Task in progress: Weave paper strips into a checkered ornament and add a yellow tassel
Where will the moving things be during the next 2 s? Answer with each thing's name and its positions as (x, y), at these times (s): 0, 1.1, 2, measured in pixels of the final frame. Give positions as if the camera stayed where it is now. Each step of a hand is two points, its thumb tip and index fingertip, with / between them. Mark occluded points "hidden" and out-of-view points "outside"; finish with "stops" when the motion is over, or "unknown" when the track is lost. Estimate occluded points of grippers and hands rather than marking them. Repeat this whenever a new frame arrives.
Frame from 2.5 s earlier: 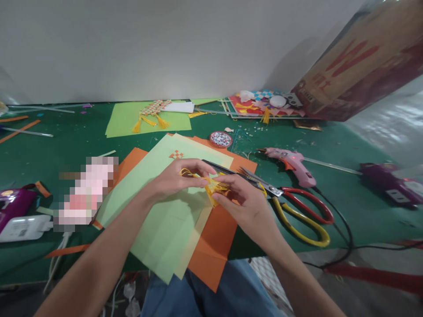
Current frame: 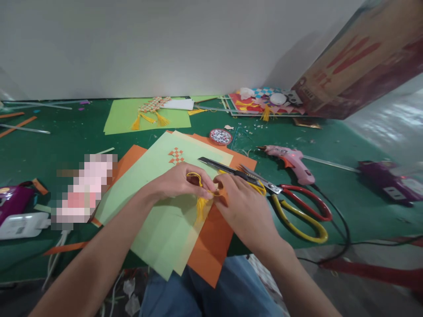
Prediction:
yellow tassel with loop: (202, 201) (199, 192) (204, 181)
left hand: (211, 198)/(211, 192) (207, 183)/(204, 176) (210, 171)/(208, 175)
right hand: (223, 192)/(215, 186) (226, 195)/(230, 204) (221, 182)/(211, 184)

